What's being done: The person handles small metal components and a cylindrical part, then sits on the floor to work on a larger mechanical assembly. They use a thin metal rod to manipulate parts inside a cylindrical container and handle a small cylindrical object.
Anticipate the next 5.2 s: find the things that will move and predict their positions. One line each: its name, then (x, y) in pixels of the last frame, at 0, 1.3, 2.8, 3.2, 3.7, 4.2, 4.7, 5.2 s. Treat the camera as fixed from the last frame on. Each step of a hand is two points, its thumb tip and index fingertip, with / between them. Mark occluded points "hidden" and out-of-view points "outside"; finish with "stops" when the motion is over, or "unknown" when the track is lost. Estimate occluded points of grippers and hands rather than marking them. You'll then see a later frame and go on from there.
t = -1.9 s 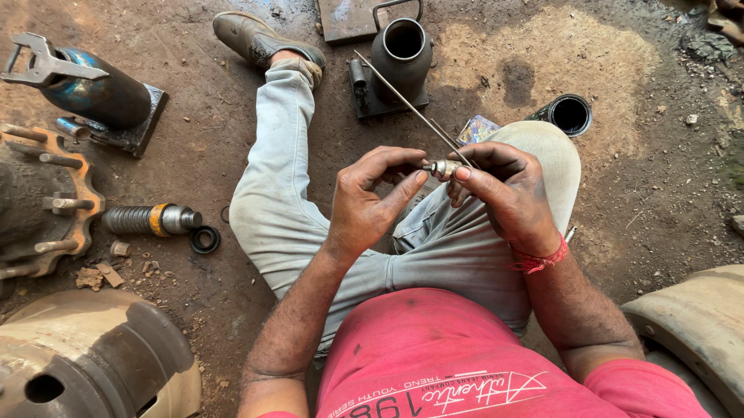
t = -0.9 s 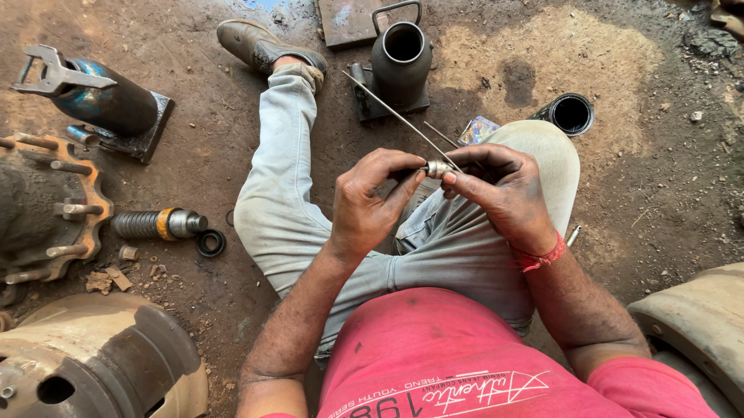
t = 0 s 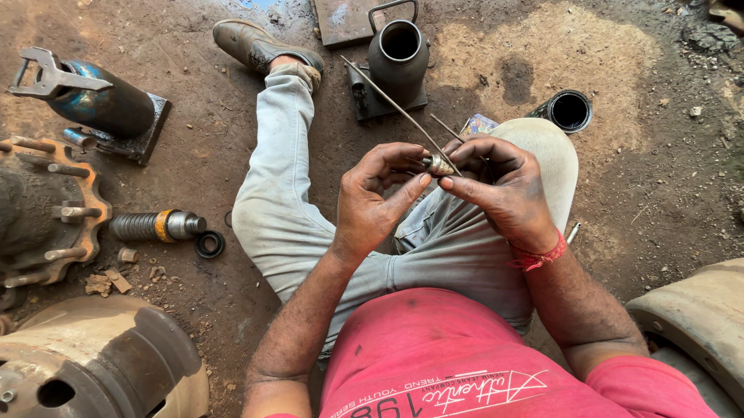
small cylindrical metal valve: (438, 166) (432, 169) (412, 131) (411, 135) (410, 136) (385, 124) (394, 95) (407, 93)
thin bent metal rod: (402, 114) (424, 104) (589, 231) stops
left hand: (425, 181)/(421, 152) (421, 181)/(411, 151) (409, 137)/(397, 117) (408, 140)/(398, 124) (403, 144)/(395, 123) (379, 131)/(372, 113) (388, 104)/(380, 86) (395, 98)/(386, 72)
right hand: (447, 184)/(454, 159) (475, 164)/(473, 151) (537, 288)/(548, 294) (522, 296)/(535, 302) (537, 280)/(549, 286) (460, 56)/(462, 50) (408, 106)/(392, 84) (418, 101)/(407, 87)

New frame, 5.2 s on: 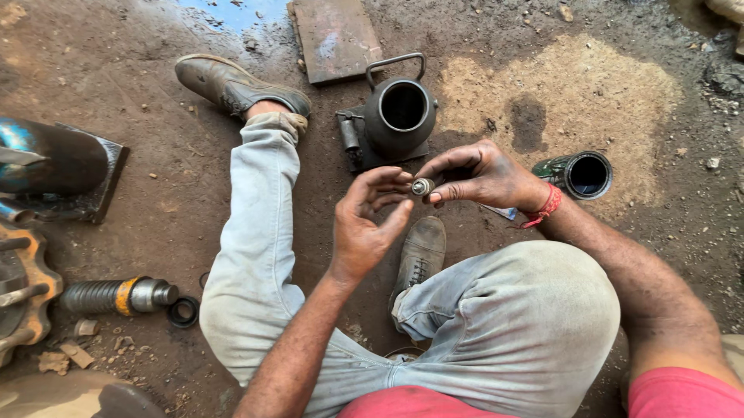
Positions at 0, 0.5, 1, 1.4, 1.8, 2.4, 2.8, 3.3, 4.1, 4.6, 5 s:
small cylindrical metal valve: (422, 187) (465, 182) (478, 127) (467, 57) (436, 62) (433, 61) (429, 59) (432, 64) (433, 75) stops
dark open jack body with handle: (396, 122) (396, 122) (399, 119) (406, 127) (418, 140) (422, 134) (415, 128) stops
left hand: (408, 202)/(398, 171) (404, 74)/(400, 48) (391, 62)/(389, 54) (392, 93)/(403, 80) (402, 124)/(414, 106) (410, 114)/(414, 90) (409, 158)/(418, 148) unknown
right hand: (436, 200)/(422, 178) (472, 193)/(460, 173) (483, 142)/(478, 123) (465, 72)/(466, 58) (437, 77)/(437, 65) (432, 72)/(434, 63) (430, 70)/(430, 62) (433, 76)/(432, 67) (435, 86)/(434, 75) stops

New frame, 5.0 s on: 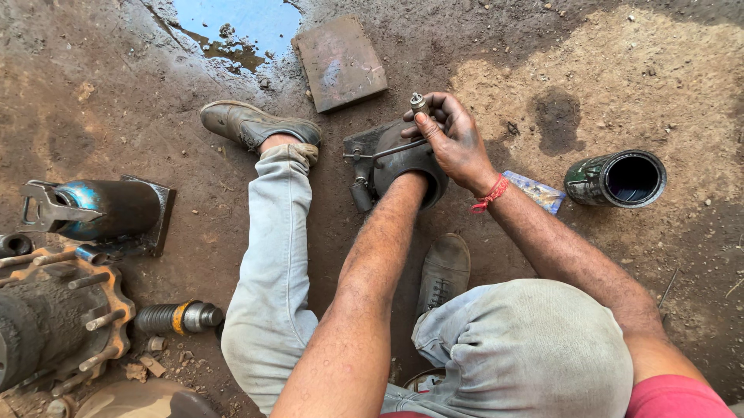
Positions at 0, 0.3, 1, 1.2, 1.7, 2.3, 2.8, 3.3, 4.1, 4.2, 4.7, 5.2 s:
small cylindrical metal valve: (418, 104) (419, 105) (418, 93) (415, 86) (410, 56) (441, 43) (538, 163) (610, 236) (488, 408) (474, 413) (440, 399) (415, 402)
dark open jack body with handle: (401, 161) (402, 161) (402, 160) (401, 156) (402, 142) (404, 143) (396, 146) stops
small round metal washer: hidden hidden hidden hidden hidden hidden hidden (351, 272) (337, 328) (338, 340) (346, 386) (381, 388)
right hand: (420, 115)/(418, 104) (421, 116)/(419, 105) (419, 106)/(419, 96) (417, 98)/(416, 89) (412, 66)/(410, 57) (443, 63)/(443, 54) (539, 175)/(537, 163) (602, 259)/(601, 231) outside/(485, 386) outside/(471, 388) outside/(436, 386) outside/(418, 385)

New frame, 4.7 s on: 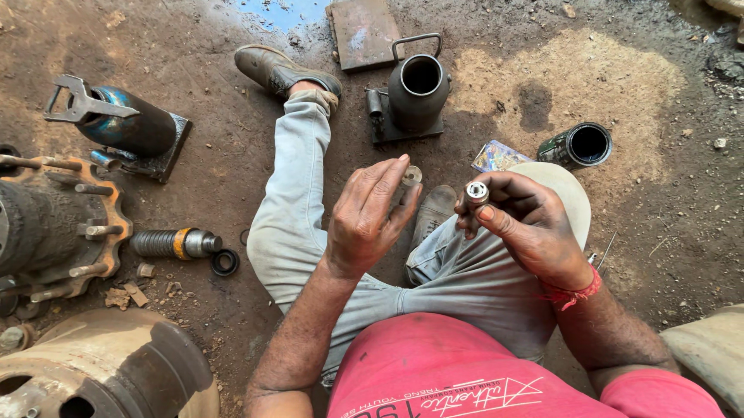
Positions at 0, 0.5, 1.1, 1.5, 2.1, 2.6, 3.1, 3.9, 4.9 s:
small cylindrical metal valve: (475, 194) (455, 201) (456, 202) (460, 203) (454, 203) (460, 210) (454, 224) (399, 206) (403, 185)
small round metal washer: (412, 176) (436, 181) (458, 193) (461, 198) (453, 199) (459, 210) (449, 219) (390, 202) (401, 183)
L-shaped metal socket wrench: (592, 260) (592, 260) (592, 260) (592, 260) (592, 260) (592, 260) (592, 260) (592, 260) (597, 341)
left hand: (415, 188)/(403, 158) (421, 193)/(425, 165) (453, 211)/(453, 174) (454, 213)/(457, 180) (443, 208)/(449, 178) (455, 226)/(463, 190) (447, 236)/(454, 200) (406, 223)/(394, 201) (406, 202)/(401, 176)
right hand: (483, 211)/(471, 191) (467, 219)/(456, 195) (465, 223)/(456, 195) (466, 225)/(458, 194) (471, 222)/(460, 194) (471, 227)/(459, 202) (478, 245)/(468, 222) (566, 273)/(583, 274) (540, 315)/(561, 323)

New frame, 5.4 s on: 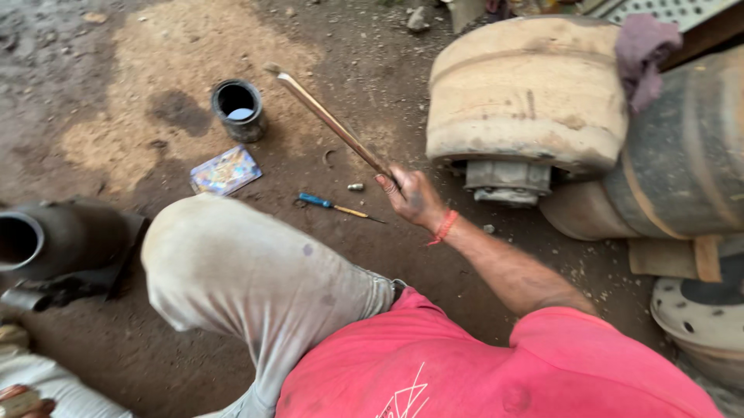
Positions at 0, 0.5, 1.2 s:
small cylindrical metal valve: (16, 402) outside outside
L-shaped metal socket wrench: (355, 144) (420, 171) (251, 308)
left hand: (59, 351)/(25, 346) (51, 353)/(16, 345) outside
right hand: (382, 181)/(392, 185) (438, 178)/(443, 187) (336, 224)/(336, 216)

